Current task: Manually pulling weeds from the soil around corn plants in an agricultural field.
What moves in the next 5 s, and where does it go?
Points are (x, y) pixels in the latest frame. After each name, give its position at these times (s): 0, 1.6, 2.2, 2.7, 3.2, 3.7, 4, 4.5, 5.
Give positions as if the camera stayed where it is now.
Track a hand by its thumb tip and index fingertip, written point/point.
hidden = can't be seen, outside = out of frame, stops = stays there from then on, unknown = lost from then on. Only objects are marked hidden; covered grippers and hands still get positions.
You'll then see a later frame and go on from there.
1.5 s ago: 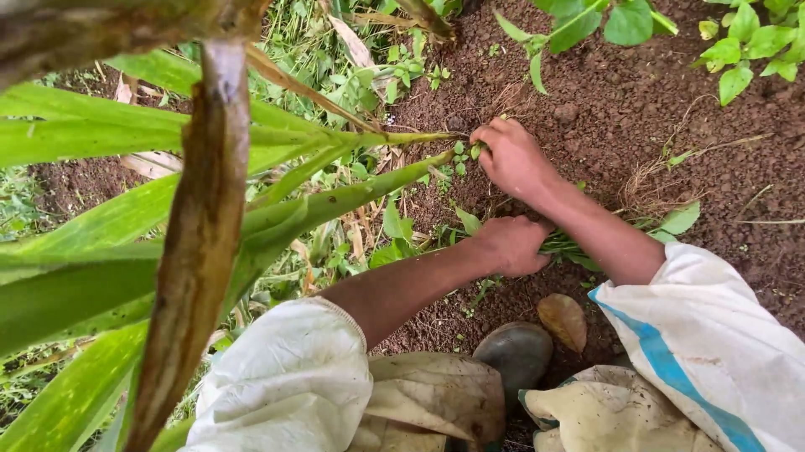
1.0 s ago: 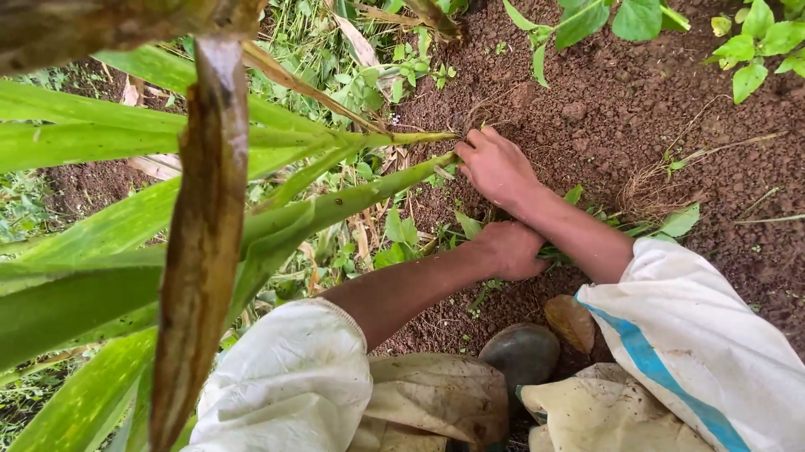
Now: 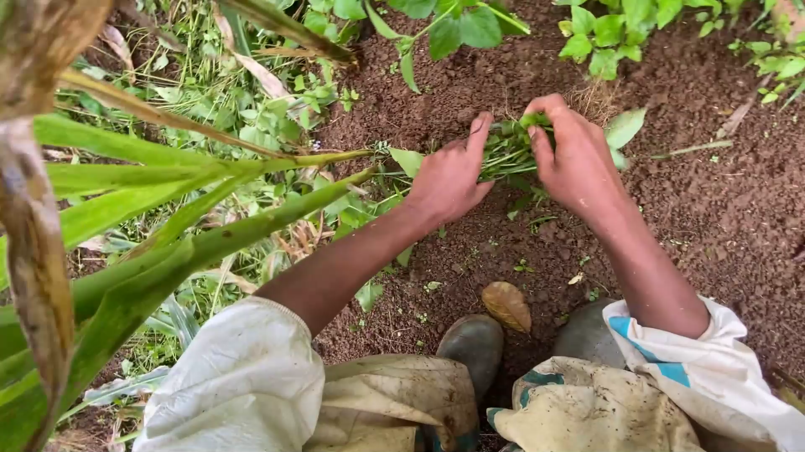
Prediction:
bunch of leafy green weeds: (509, 151) (650, 235) hidden hidden hidden hidden hidden hidden hidden
left hand: (488, 185)/(487, 114) (558, 281)/(569, 258) unknown
right hand: (535, 140)/(523, 124) outside outside outside unknown

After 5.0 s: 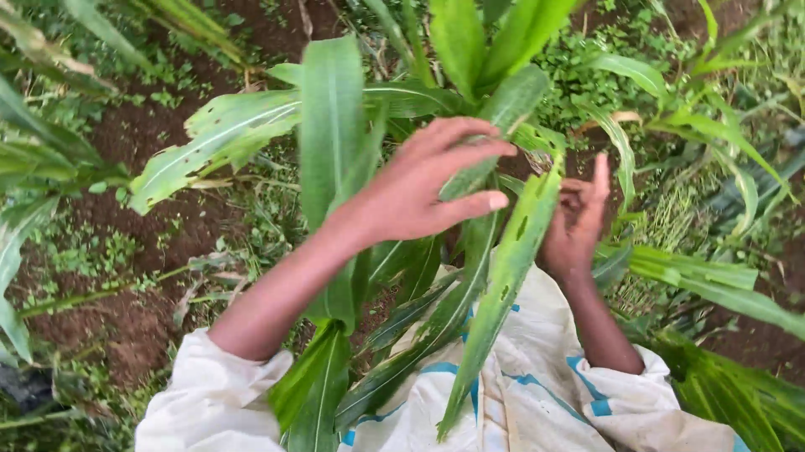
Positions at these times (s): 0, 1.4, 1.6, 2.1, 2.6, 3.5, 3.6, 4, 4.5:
withered brown corn leaf: (504, 126) (504, 126) (504, 126) (504, 126) (504, 126) (504, 126) (504, 126) (504, 126) (497, 108)
corn plant with bright torn-tipped leaves: (475, 100) (463, 104) (483, 87) (478, 91) (494, 84) (487, 82) (470, 96) (453, 83) (453, 83)
tall corn plant with broad dark leaves: hidden hidden hidden (520, 21) (520, 21) (520, 21) (520, 21) outside outside
left hand: (496, 192)/(511, 146) (486, 137)/(447, 127) (537, 173)/(503, 125) (466, 191)/(472, 152) (498, 193)/(504, 154) (533, 53)/(533, 30) (496, 47)/(501, 18) (434, 34)/(432, 8) (434, 24)/(442, 3)
right hand: (555, 199)/(603, 156) (569, 231)/(563, 215) (574, 218)/(564, 205) (586, 204)/(580, 195) (617, 164)/(610, 156) (577, 114)/(569, 106) (544, 117)/(541, 103) (520, 132)/(507, 107) (501, 108)/(501, 100)

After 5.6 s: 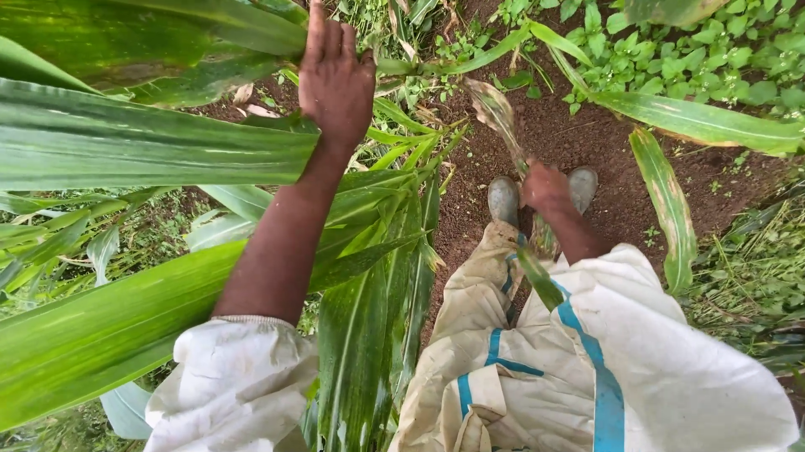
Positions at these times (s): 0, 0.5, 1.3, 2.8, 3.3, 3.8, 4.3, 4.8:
withered brown corn leaf: (513, 144) (512, 119) (504, 104) (500, 144) (411, 289) (96, 450) outside hidden
tall corn plant with broad dark leaves: (327, 53) (326, 53) (345, 66) (310, 162) stops
left hand: (359, 85)/(344, 65) (370, 83)/(345, 73) (380, 83)/(364, 68) (458, 201)/(445, 141) (390, 383)/(390, 377) outside outside outside/(372, 420)
right hand: (531, 185)/(528, 165) (527, 163)/(536, 147) (501, 127)/(522, 103) (486, 176)/(473, 179) (487, 306)/(481, 237) (538, 247)/(535, 235) (543, 245)/(540, 241) (578, 292)/(589, 279)

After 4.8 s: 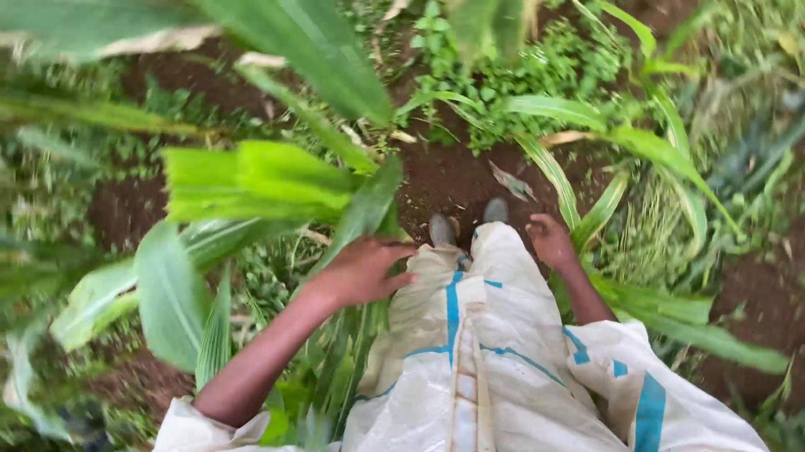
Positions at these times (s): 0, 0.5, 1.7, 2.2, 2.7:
young slender corn plant: (610, 132) (610, 132) (626, 119) (652, 131) (625, 112)
left hand: (411, 277)/(419, 257) (370, 267)/(346, 268) (611, 103)/(611, 90) (655, 120)/(680, 94) (619, 114)/(626, 109)
right hand: (526, 226)/(530, 220) (608, 220)/(598, 215) (592, 190)/(591, 189) (660, 184)/(650, 170) (648, 126)/(652, 114)

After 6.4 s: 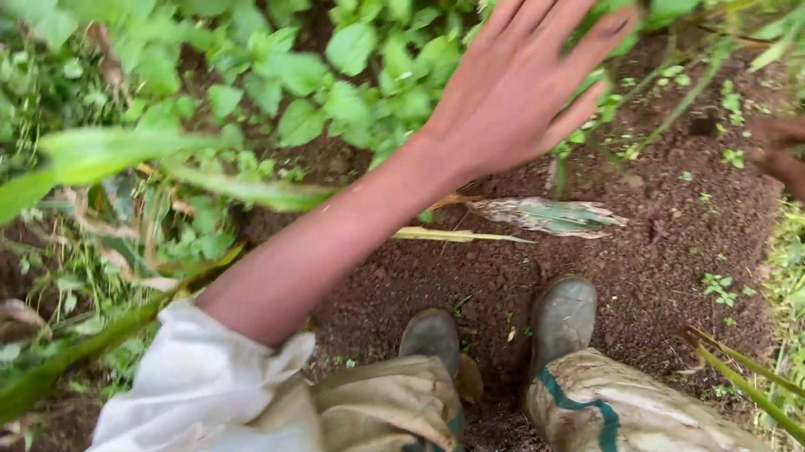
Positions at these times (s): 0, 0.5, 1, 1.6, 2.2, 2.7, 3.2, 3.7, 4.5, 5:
long-stemmed weeds with white flowers: hidden (689, 72) (603, 42) (598, 48) (593, 18) (601, 46) (600, 116) (566, 131) (583, 114) (560, 136)
left hand: (605, 80)/(626, 18) (688, 81)/outside (541, 20)/outside (502, 33)/outside (492, 41)/outside (504, 37)/outside (514, 74)/(515, 7) (502, 73)/(496, 5) (505, 76)/(501, 10) (502, 81)/(503, 16)
right hand: (748, 151)/(750, 122) (675, 97)/(659, 90) (647, 99)/(635, 78) (624, 93)/(607, 107) (630, 41)/(624, 22) (644, 91)/(630, 106) (607, 170)/(612, 178) (572, 159)/(564, 131) (612, 160)/(602, 119) (563, 156)/(568, 182)

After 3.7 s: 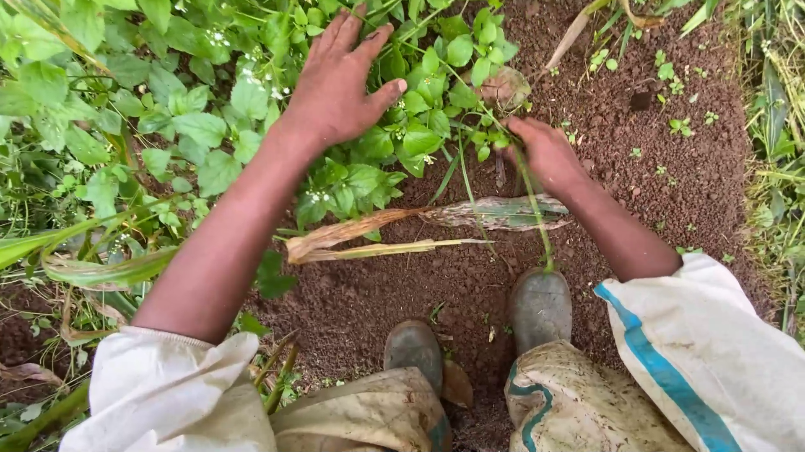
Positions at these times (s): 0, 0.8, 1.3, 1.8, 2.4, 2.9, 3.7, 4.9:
long-stemmed weeds with white flowers: (501, 126) (516, 105) (500, 129) (521, 103) (491, 118) (493, 120) (492, 194) (474, 162)
left hand: (407, 87)/(391, 23) (410, 89)/(396, 27) (409, 94)/(400, 32) (408, 83)/(390, 21) (405, 86)/(386, 26) (405, 87)/(386, 24) (534, 176)/(545, 106) (448, 126)/(449, 65)
right hand: (513, 151)/(503, 124) (554, 146)/(539, 106) (510, 148)/(519, 172) (544, 120)/(533, 142) (527, 156)/(501, 124) (520, 138)/(512, 156) (482, 196)/(496, 198) outside

